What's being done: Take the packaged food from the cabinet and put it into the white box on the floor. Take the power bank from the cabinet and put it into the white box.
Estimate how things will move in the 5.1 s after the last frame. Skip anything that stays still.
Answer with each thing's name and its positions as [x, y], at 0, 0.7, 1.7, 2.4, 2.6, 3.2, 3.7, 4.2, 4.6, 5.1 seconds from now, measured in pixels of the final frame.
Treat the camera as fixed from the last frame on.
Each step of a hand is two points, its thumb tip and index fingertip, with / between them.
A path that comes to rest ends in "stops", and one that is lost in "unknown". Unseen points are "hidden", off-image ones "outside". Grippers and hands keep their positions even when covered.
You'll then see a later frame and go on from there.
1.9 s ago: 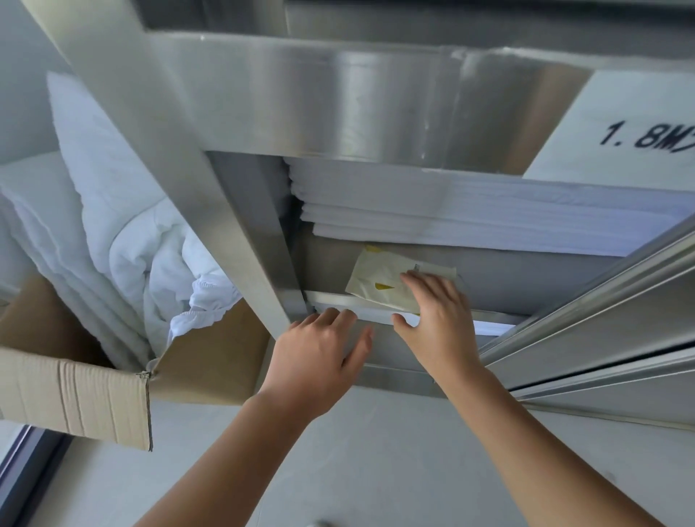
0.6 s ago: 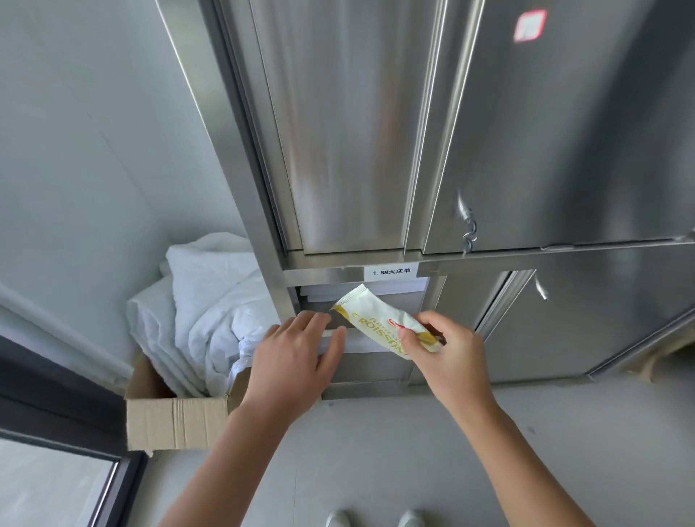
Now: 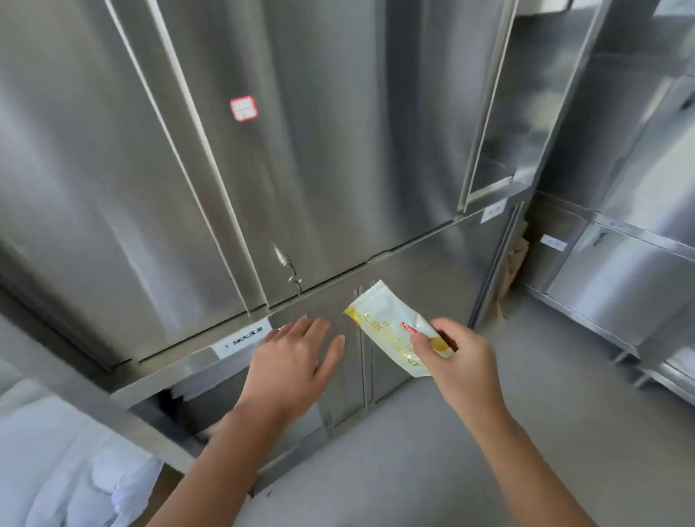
white and yellow croissant packet: [395, 328] outside hidden outside outside outside outside outside outside outside
left hand: [338, 337]/[325, 339] outside outside outside outside outside outside outside outside unknown
right hand: [416, 336]/[425, 346] outside unknown

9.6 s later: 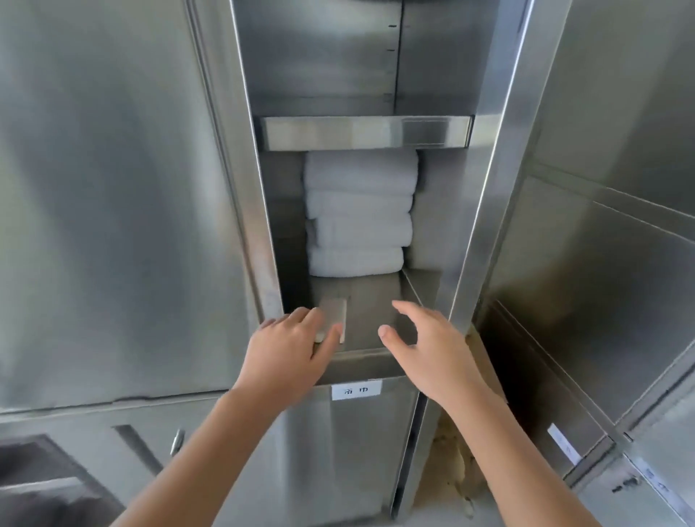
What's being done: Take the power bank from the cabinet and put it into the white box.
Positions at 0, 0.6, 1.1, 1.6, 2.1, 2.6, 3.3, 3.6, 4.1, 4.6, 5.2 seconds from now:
white power bank with loop strap: [332, 318] [332, 318] [332, 318] [332, 318] [330, 319] [349, 323] [343, 329] [345, 331] [347, 320] [354, 346] outside
left hand: [337, 325]/[323, 326] [315, 318]/[301, 317] [335, 317]/[318, 320] [330, 330]/[314, 338] [324, 337]/[313, 342] [340, 333]/[326, 334] [340, 333]/[329, 336] [338, 334]/[329, 336] [323, 342]/[316, 347] [323, 380]/[306, 386] outside
right hand: [385, 322]/[394, 295] [345, 304]/[353, 279] [345, 309]/[346, 290] [334, 314]/[333, 298] [328, 341]/[315, 323] [350, 344]/[347, 331] [349, 344]/[353, 311] [353, 346]/[357, 319] [352, 340]/[357, 316] [365, 370]/[362, 341] outside

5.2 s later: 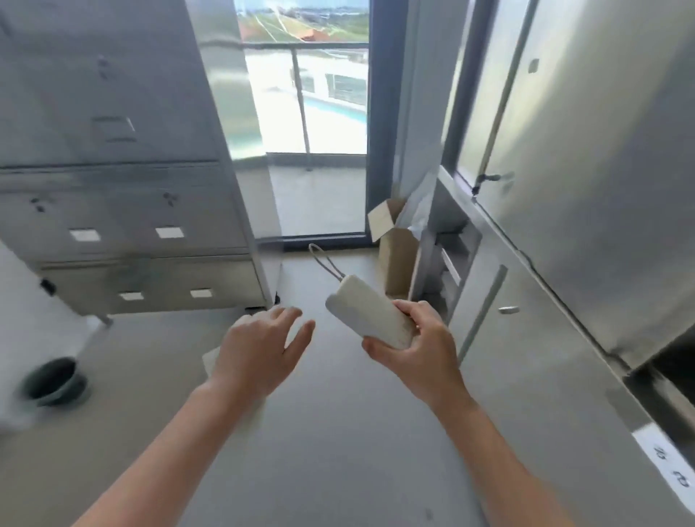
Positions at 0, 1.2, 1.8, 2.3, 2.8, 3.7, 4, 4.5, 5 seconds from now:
white power bank with loop strap: [371, 313] [101, 222] [70, 196] [107, 209] [175, 322] [211, 362] [213, 365] [213, 376] [207, 366]
left hand: [311, 324]/[300, 324] [73, 238]/[72, 250] [45, 213]/[54, 225] [83, 221]/[92, 231] [156, 323]/[155, 332] [190, 364]/[190, 373] [193, 368]/[194, 376] [195, 366]/[196, 375] [184, 362]/[185, 371]
right hand: [364, 344]/[386, 306] [107, 238]/[117, 228] [72, 209]/[94, 203] [112, 224]/[127, 218] [173, 330]/[188, 335] [210, 374]/[223, 370] [211, 375]/[226, 370] [219, 385]/[226, 380] [210, 370]/[220, 370]

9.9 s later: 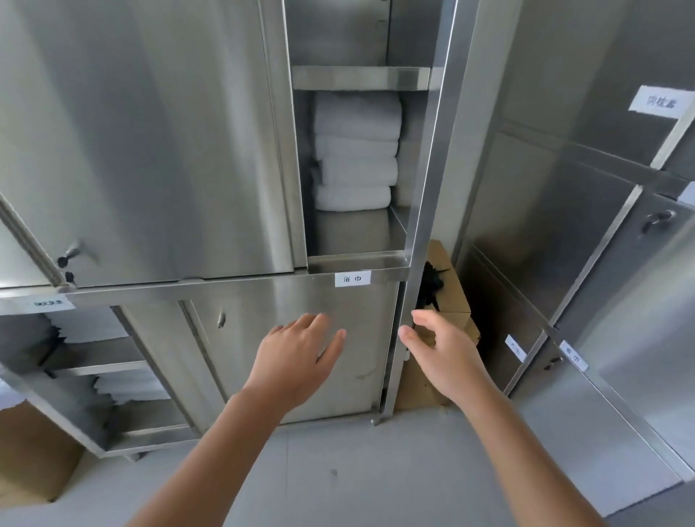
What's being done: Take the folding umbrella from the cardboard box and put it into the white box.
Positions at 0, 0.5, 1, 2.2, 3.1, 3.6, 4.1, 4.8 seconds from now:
steel sliding cabinet door: [304, 350] [304, 350] [291, 348] [208, 355] [202, 357] [213, 354] stops
left hand: [340, 332]/[329, 326] [354, 283]/[346, 288] [358, 287]/[348, 292] [308, 304]/[299, 307] [292, 298]/[284, 300] [361, 274]/[356, 273] [411, 272]/[402, 277] [305, 296]/[296, 298]
right hand: [402, 327]/[410, 310] [391, 288]/[400, 289] [389, 289]/[400, 283] [322, 302]/[336, 290] [318, 303]/[327, 292] [385, 279]/[393, 271] [437, 283]/[443, 272] [328, 304]/[329, 297]

